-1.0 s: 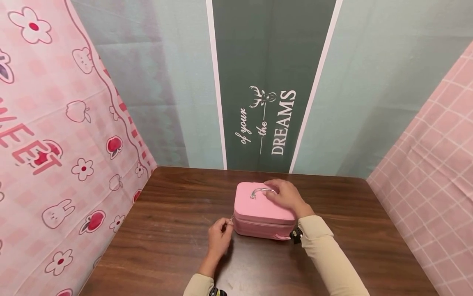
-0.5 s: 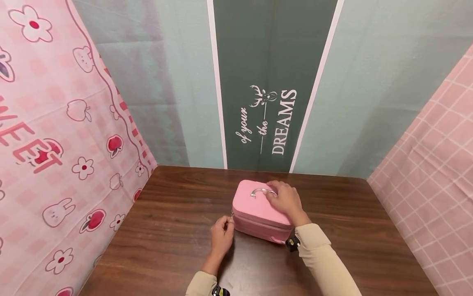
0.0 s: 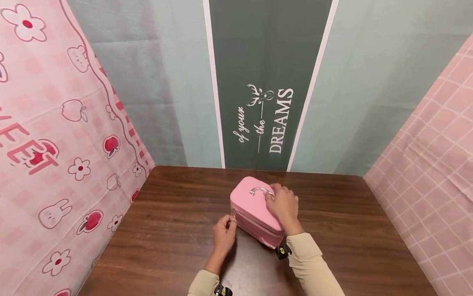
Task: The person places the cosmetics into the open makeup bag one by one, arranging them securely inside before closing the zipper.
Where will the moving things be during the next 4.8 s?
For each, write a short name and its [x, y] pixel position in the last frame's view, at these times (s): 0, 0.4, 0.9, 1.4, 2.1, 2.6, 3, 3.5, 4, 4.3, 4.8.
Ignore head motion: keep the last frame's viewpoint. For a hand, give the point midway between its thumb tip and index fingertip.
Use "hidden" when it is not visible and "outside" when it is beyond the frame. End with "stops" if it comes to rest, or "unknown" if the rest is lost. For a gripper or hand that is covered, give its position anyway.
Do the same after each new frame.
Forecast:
right hand: [274, 191] [274, 192] [271, 192] [272, 192] [276, 192] [258, 199] [260, 201] [263, 195] [259, 200] [256, 199] [255, 198]

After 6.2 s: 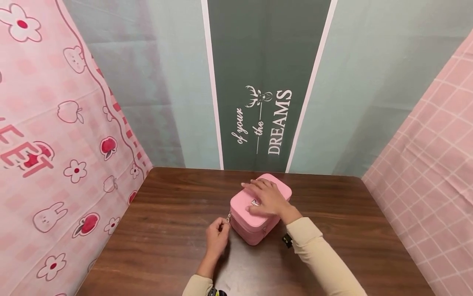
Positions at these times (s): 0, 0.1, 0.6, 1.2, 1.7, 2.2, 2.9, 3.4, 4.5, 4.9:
right hand: [250, 198] [251, 200] [255, 197] [260, 193] [259, 196] [268, 201] stops

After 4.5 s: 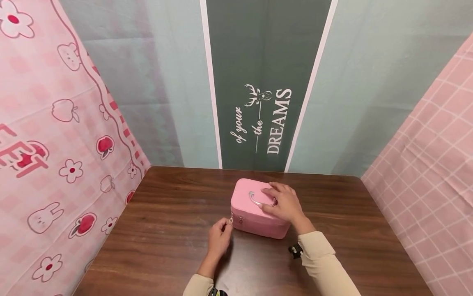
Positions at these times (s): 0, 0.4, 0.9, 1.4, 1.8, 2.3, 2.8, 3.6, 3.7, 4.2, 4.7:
left hand: [235, 230] [238, 230] [234, 220] [235, 205] [240, 204] [239, 204] [239, 203] [238, 198] [238, 198] [246, 211] [254, 219]
right hand: [267, 199] [266, 201] [275, 203] [298, 201] [297, 202] [296, 203] [296, 203] [293, 217] [293, 219] [294, 207] [288, 206]

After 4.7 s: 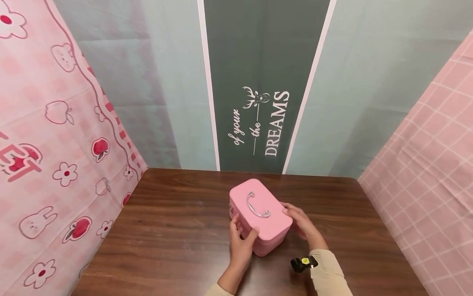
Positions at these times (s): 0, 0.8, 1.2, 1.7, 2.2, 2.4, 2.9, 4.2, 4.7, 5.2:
left hand: [252, 222] [244, 214] [243, 214] [248, 224] [247, 224] [243, 222] [231, 209] [236, 215] [234, 214] [230, 205]
right hand: [286, 209] [281, 217] [281, 216] [282, 194] [281, 197] [285, 199] [287, 208] [288, 196] [288, 197] [289, 211]

